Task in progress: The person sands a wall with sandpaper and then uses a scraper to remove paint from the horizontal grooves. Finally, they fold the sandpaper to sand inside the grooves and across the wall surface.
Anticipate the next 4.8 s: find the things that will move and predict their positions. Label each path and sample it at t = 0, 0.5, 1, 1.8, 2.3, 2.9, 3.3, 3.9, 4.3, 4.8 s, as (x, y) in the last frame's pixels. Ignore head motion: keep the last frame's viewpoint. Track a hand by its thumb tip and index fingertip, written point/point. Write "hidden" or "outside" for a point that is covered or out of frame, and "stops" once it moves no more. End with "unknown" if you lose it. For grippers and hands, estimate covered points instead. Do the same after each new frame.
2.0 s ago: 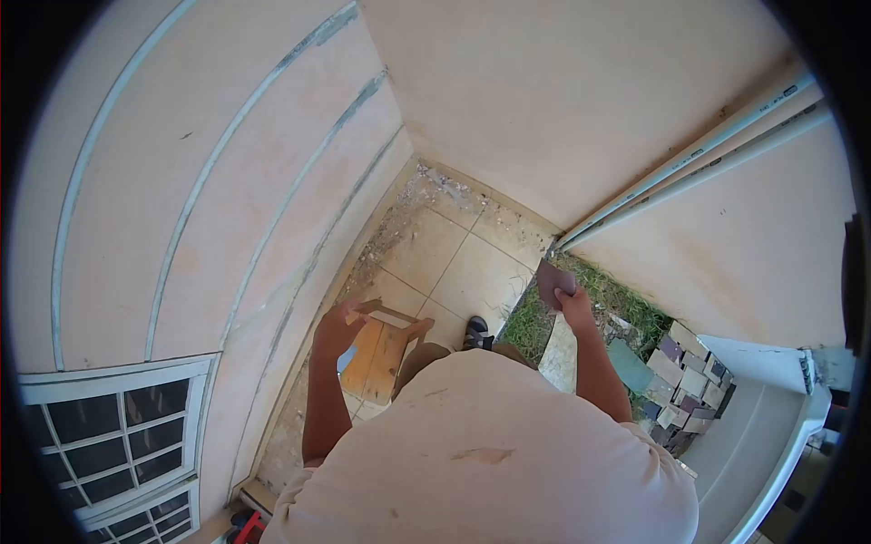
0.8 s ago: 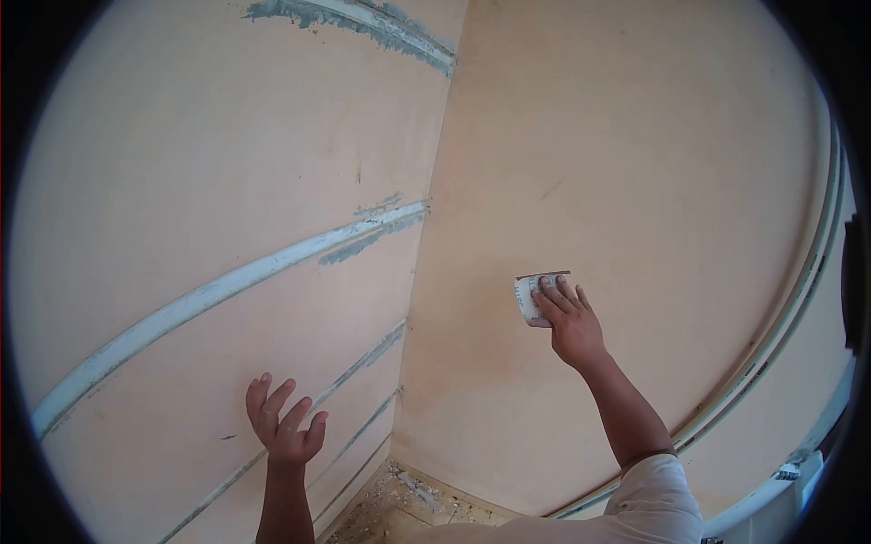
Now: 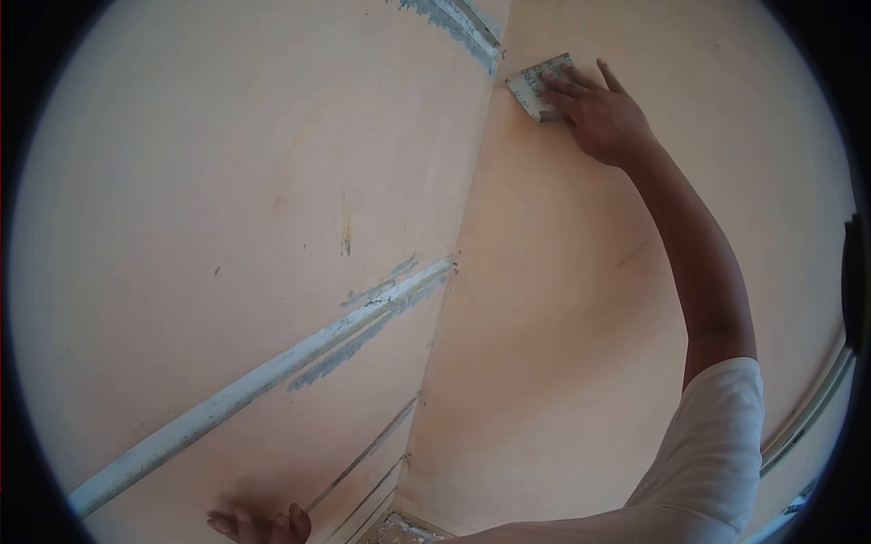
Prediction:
brown sandpaper sheet: (542, 88) (490, 177) (563, 84) (606, 39) (555, 43) (551, 36) (538, 45) (534, 72) (531, 64) (528, 53)
left hand: (284, 510)/(274, 514) (279, 513)/(268, 515) (301, 504)/(282, 501) (278, 503)/(269, 500) (277, 497)/(270, 493) (279, 497)/(272, 490) (275, 499)/(269, 493) (278, 496)/(274, 492) (294, 496)/(279, 493) (278, 505)/(273, 501)
right hand: (573, 107)/(549, 89) (520, 192)/(498, 179) (579, 94)/(568, 71) (613, 24)/(597, 33) (576, 62)/(547, 46) (578, 58)/(549, 38) (562, 68)/(533, 49) (555, 94)/(529, 80) (539, 25)/(541, 13) (539, 79)/(532, 52)

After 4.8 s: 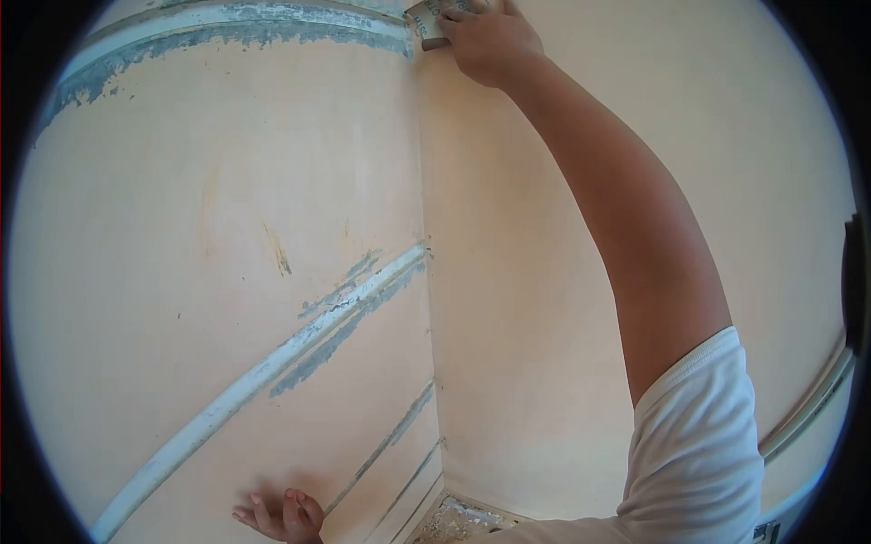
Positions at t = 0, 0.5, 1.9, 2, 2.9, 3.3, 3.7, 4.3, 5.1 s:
brown sandpaper sheet: (440, 20) (395, 36) (359, 20) (310, 15) (152, 30) (131, 47) (163, 21) (124, 41) (312, 11)
left hand: (290, 496)/(284, 493) (292, 489)/(290, 487) (296, 482)/(297, 480) (296, 479)/(297, 476) outside outside outside outside (77, 152)/(79, 89)
right hand: (458, 42)/(446, 17) (399, 71)/(387, 41) (372, 59)/(344, 38) (344, 45)/(314, 18) (154, 48)/(163, 35) (134, 62)/(130, 57) (145, 49)/(125, 41) (118, 75)/(102, 67) (321, 35)/(300, 11)

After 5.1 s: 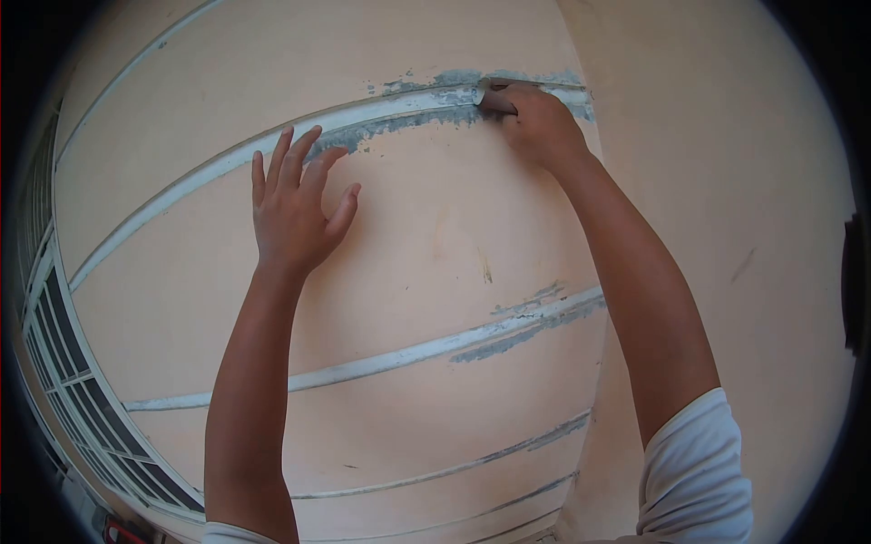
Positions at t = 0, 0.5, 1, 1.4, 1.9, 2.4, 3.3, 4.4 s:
brown sandpaper sheet: (495, 98) (505, 99) (544, 96) (534, 98) (540, 98) (433, 96) (419, 165) (398, 144)
left hand: (344, 186)/(338, 152) (345, 146)/(328, 116) (340, 146)/(325, 116) (338, 145)/(323, 116) (339, 144)/(321, 116) (344, 146)/(327, 123) (409, 179)/(396, 148) (385, 147)/(374, 125)
right hand: (506, 118)/(488, 96) (514, 123)/(500, 106) (553, 117)/(544, 110) (546, 121)/(531, 113) (554, 122)/(539, 106) (440, 110)/(429, 98) (420, 203)/(417, 184) (416, 167)/(424, 151)

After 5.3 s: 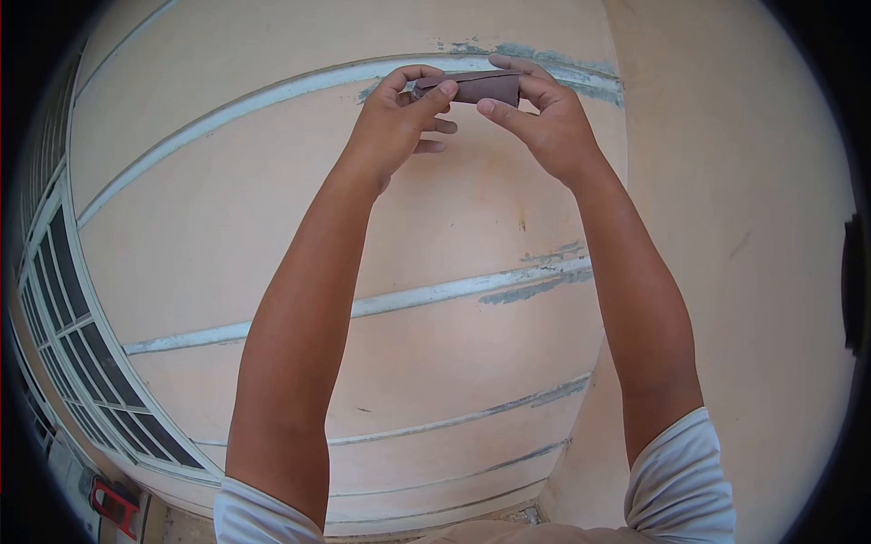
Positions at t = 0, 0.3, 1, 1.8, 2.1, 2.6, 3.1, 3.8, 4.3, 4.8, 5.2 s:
brown sandpaper sheet: (471, 88) (474, 99) (445, 78) (459, 61) (446, 64) (438, 63) (428, 64) (510, 65) (496, 64) (509, 62) (575, 76)
left hand: (459, 78)/(439, 78) (465, 91)/(448, 80) (448, 93)/(423, 68) (377, 96)/(360, 80) (372, 93)/(361, 83) (366, 93)/(357, 85) (364, 96)/(356, 84) (364, 93)/(356, 82) (364, 95)/(356, 83) (367, 95)/(356, 80) (363, 91)/(349, 76)
right hand: (481, 100)/(485, 88) (476, 132)/(475, 113) (466, 63)/(466, 81) (463, 60)/(479, 50) (419, 73)/(447, 56) (421, 61)/(433, 57) (410, 62)/(431, 64) (485, 62)/(507, 71) (474, 67)/(492, 73) (494, 60)/(511, 71) (560, 76)/(571, 80)

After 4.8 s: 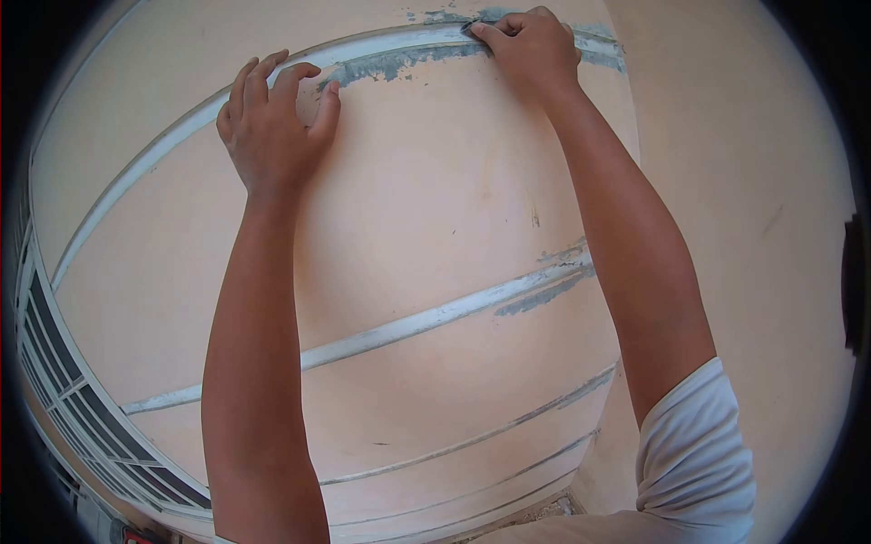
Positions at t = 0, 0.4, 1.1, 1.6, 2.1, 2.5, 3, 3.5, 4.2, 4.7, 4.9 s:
brown sandpaper sheet: (495, 29) (571, 40) (555, 33) (564, 36) (575, 37) (557, 35) (484, 28) (351, 42) (403, 37) (392, 38) (313, 62)
left hand: (327, 87)/(311, 71) (321, 83)/(301, 68) (316, 81)/(293, 69) (317, 80)/(293, 68) (318, 84)/(297, 70) (321, 81)/(295, 67) (238, 98)/(211, 68) (235, 103)/(202, 76) (234, 106)/(202, 78) (232, 105)/(199, 79) (213, 111)/(195, 87)
right hand: (477, 28)/(498, 40) (555, 41)/(567, 46) (548, 35)/(555, 35) (550, 38)/(564, 41) (556, 42)/(571, 45) (538, 41)/(549, 45) (461, 34)/(478, 36) (339, 56)/(366, 62) (371, 48)/(402, 56) (366, 47)/(392, 56) (303, 61)/(323, 57)

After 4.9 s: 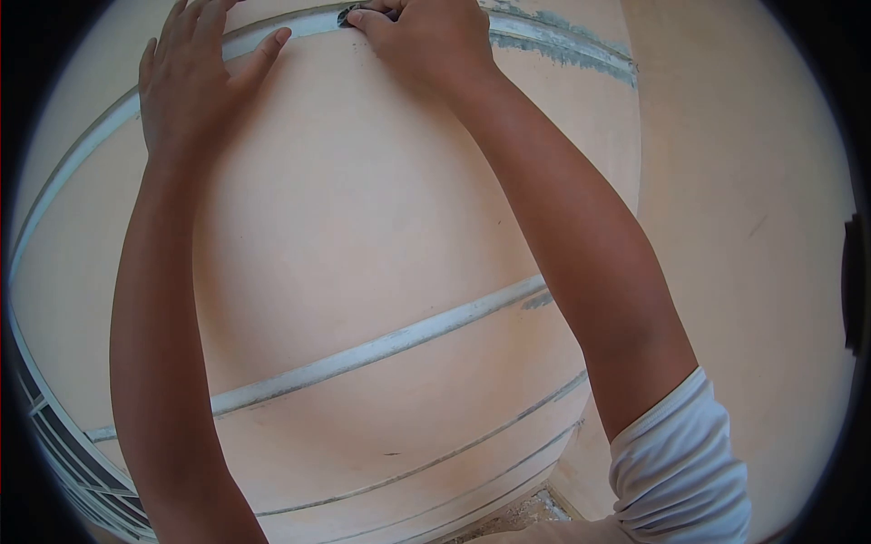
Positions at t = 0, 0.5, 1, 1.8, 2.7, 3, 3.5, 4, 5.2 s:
brown sandpaper sheet: (376, 15) (358, 17) (427, 15) (392, 14) (385, 18) (438, 20) (417, 13) (450, 20) outside
left hand: (219, 59)/(204, 29) (272, 30)/outside (269, 30)/outside (269, 31)/outside (269, 30)/outside (267, 34)/outside (268, 37)/(250, 4) (444, 42)/outside (479, 13)/(431, 1)
right hand: (368, 11)/(385, 14) outside/(388, 3) (418, 18)/(424, 26) (389, 11)/(401, 18) (375, 16)/(381, 19) (425, 30)/(413, 30) (408, 21)/(395, 23) (468, 24)/outside outside

